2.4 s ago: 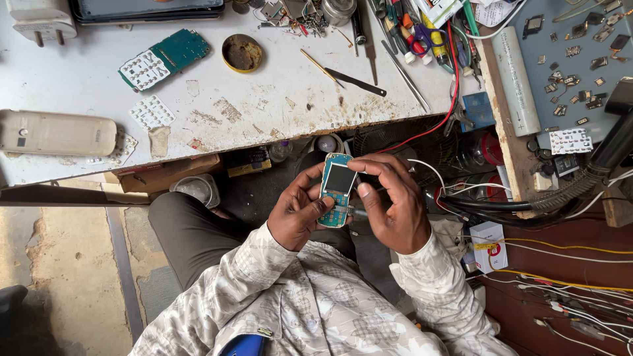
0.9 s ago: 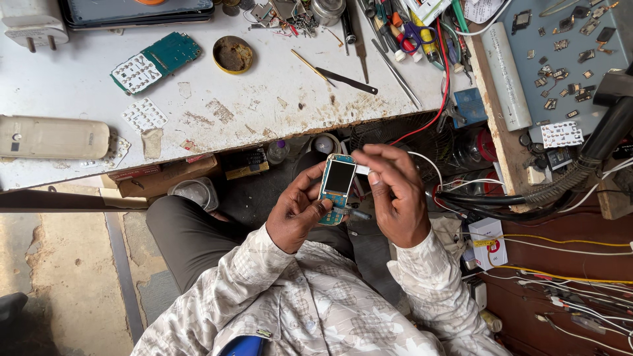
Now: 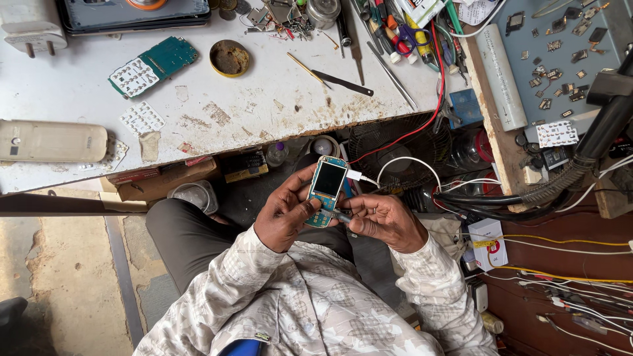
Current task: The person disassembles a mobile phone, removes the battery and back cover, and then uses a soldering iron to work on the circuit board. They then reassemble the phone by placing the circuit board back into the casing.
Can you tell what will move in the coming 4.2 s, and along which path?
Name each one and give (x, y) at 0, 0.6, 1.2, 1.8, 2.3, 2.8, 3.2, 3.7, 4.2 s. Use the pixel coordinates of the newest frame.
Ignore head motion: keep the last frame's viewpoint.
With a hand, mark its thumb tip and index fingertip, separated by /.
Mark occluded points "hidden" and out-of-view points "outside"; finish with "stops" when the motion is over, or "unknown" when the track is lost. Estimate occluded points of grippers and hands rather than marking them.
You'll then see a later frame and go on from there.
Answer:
green phone circuit board with screen: (324, 191) (320, 182) (315, 178) (326, 197) (329, 196) (336, 183) (338, 203) (330, 194) (326, 184)
beige phone inner frame: hidden hidden hidden hidden hidden (336, 187) (337, 200) hidden hidden
white charging cable: (398, 159) (398, 154) (369, 168) (406, 162) (415, 176) (428, 157) (418, 165) (423, 159) (422, 151)
grey clip with red wire: (341, 216) (420, 170) (397, 111) (425, 114) stops
left hand: (316, 203)/(322, 166) (313, 195)/(318, 158) (305, 193)/(305, 151) (310, 210)/(307, 153) (312, 211)/(293, 156) (312, 196)/(321, 178) (335, 223)/(338, 184) (331, 197)/(324, 163) (328, 184)/(320, 151)
right hand: (353, 224)/(339, 209) (437, 185)/(417, 178) (421, 124)/(385, 126) (340, 200)/(337, 162) (347, 189)/(341, 176) (348, 198)/(354, 185) (345, 212)/(351, 189) (355, 193)/(362, 176) (354, 181)/(362, 169)

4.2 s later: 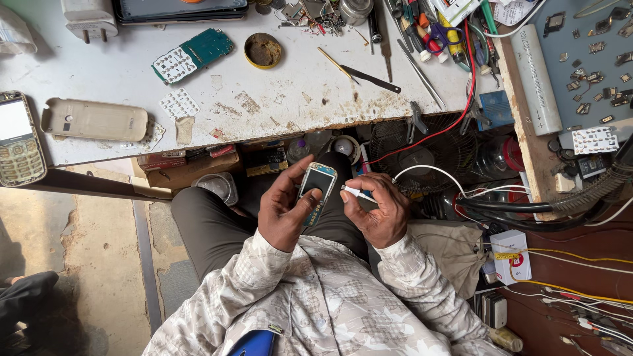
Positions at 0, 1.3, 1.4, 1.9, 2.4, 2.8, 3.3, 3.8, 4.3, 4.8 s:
green phone circuit board with screen: (315, 194) (309, 184) (304, 183) (299, 174) (286, 138) (266, 151) (303, 151) (308, 172) (291, 176) (285, 172)
beige phone inner frame: hidden (307, 165) (302, 165) (291, 159) (281, 131) (292, 80) (270, 81) stops
black and silver phone battery: hidden (346, 162) (353, 124) (324, 76) stops
white charging cable: (417, 166) (441, 149) (454, 128) (430, 151) (418, 151) (427, 117) (420, 150) (405, 143) (396, 165) (388, 160)
left hand: (317, 195)/(312, 159) (282, 137)/(324, 121) (272, 136)/(318, 118) (254, 142)/(289, 105) (229, 131)/(260, 80) (216, 141)/(246, 95) (279, 164)/(281, 116) (273, 159)/(291, 153) (289, 186)/(293, 163) (293, 194)/(283, 157)
right hand: (344, 194)/(354, 181) (351, 167)/(366, 151) (362, 133)/(370, 124) (324, 173)/(338, 147) (304, 170)/(311, 151) (312, 113)/(330, 88) (312, 170)/(319, 145) (319, 188)/(317, 178) (332, 193)/(333, 163) (316, 199)/(320, 188)

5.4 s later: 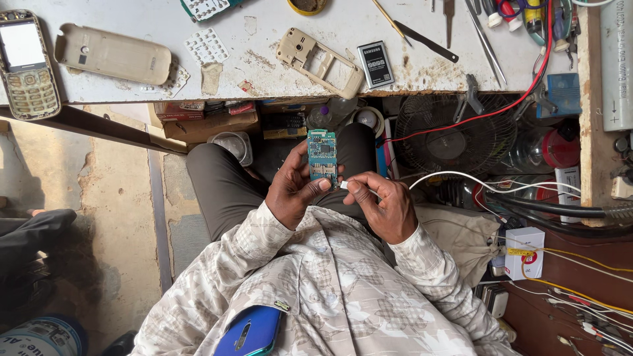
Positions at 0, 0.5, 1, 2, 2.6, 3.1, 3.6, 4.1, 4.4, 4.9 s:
green phone circuit board with screen: (322, 159) (328, 158) (332, 144) (291, 89) (286, 34) (285, 28) (281, 24) outside outside (300, 6)
white charging cable: (440, 173) (442, 167) (451, 174) (361, 164) (383, 153) (386, 157) (386, 165) (363, 153) (364, 117) (406, 129)
left hand: (328, 183)/(318, 139) (331, 184)/(327, 139) (329, 176)/(330, 128) (284, 131)/(292, 65) (282, 80)/(293, 14) (281, 78)/(291, 9) (277, 71)/(292, 4) (240, 55)/outside (263, 44)/outside (296, 45)/outside
right hand: (350, 185)/(347, 184) (349, 181)/(347, 183) (350, 193)/(359, 160) (375, 177)/(381, 146) (370, 2)/outside outside outside outside outside outside

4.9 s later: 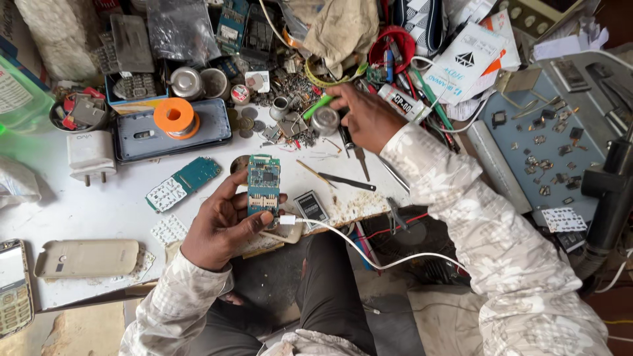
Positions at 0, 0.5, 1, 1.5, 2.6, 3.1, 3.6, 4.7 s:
green phone circuit board with screen: (263, 188) (272, 184) (278, 182) (277, 184) (282, 187) (313, 227) (355, 338) (359, 329)
white charging cable: (364, 256) (374, 253) (378, 247) (373, 247) (377, 251) (407, 297) outside outside
green toothbrush: (318, 105) (334, 98) (350, 102) (362, 111) (388, 120) stops
small thin metal piece: hidden hidden hidden hidden (320, 95) (396, 158) (399, 323) (360, 295)
left hand: (265, 216)/(261, 171) (275, 214)/(269, 167) (280, 210)/(274, 165) (278, 213)/(274, 168) (282, 216)/(276, 171) (314, 265)/(312, 218) outside/(360, 327) (366, 333)/(372, 304)
right hand: (357, 124)/(333, 91) (361, 96)/(354, 86) (361, 98)/(357, 95) (350, 103)/(346, 92) (325, 93)/(325, 91) (419, 168)/(403, 143) (407, 328)/(403, 310) (362, 300)/(355, 282)

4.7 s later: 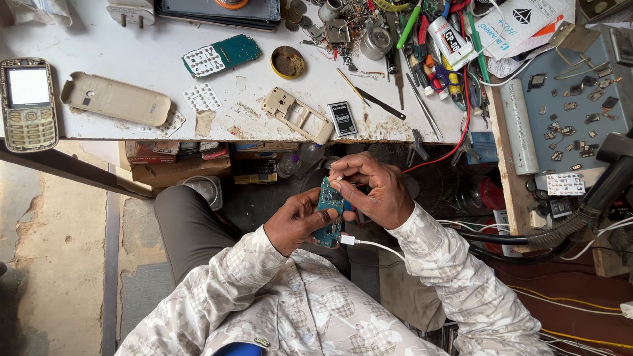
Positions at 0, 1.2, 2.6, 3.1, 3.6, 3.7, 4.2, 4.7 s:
green phone circuit board with screen: (329, 212) (328, 200) (335, 198) (331, 188) (336, 198) (336, 198) (340, 200) (341, 201)
black and silver phone battery: (342, 119) (342, 119) (379, 185) (339, 201) (341, 210) stops
white charging cable: (382, 246) (383, 239) (367, 208) (433, 211) stops
small thin metal piece: (338, 179) (378, 129) hidden hidden hidden hidden hidden hidden
left hand: (335, 212)/(345, 196) (332, 204)/(342, 187) (324, 189)/(347, 176) (320, 190)/(347, 178) (326, 198)/(349, 185) (327, 199)/(350, 186) (332, 203)/(354, 188) (334, 204)/(358, 188)
right hand: (339, 183)/(336, 167) (371, 131)/(380, 106) (392, 192)/(390, 169) (340, 226)/(342, 197) (340, 229)/(339, 202) (341, 228)/(340, 200) (345, 225)/(345, 204) (346, 227)/(346, 206)

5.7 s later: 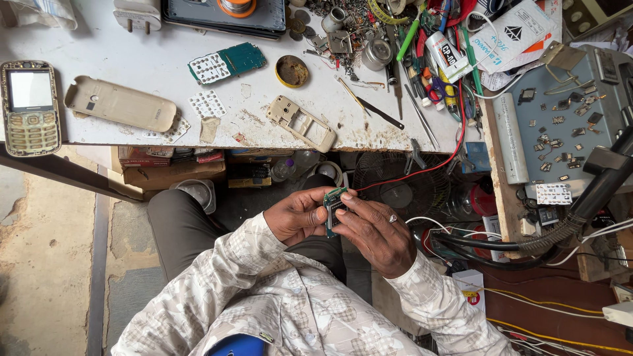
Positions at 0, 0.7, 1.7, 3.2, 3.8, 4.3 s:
green phone circuit board with screen: (333, 206) (334, 204) (367, 197) (393, 196) stops
black and silver phone battery: (337, 212) (338, 211) (371, 201) hidden hidden hidden
white charging cable: (425, 219) (425, 216) (441, 217) (384, 229) stops
left hand: (325, 210)/(349, 193) (326, 207)/(348, 193) (366, 192)/(371, 185) (357, 189)/(391, 163) stops
right hand: (338, 231)/(342, 212) (337, 228)/(341, 206) (367, 209)/(384, 175) (403, 196)/(374, 170) (399, 194)/(371, 171) (398, 191)/(370, 170)

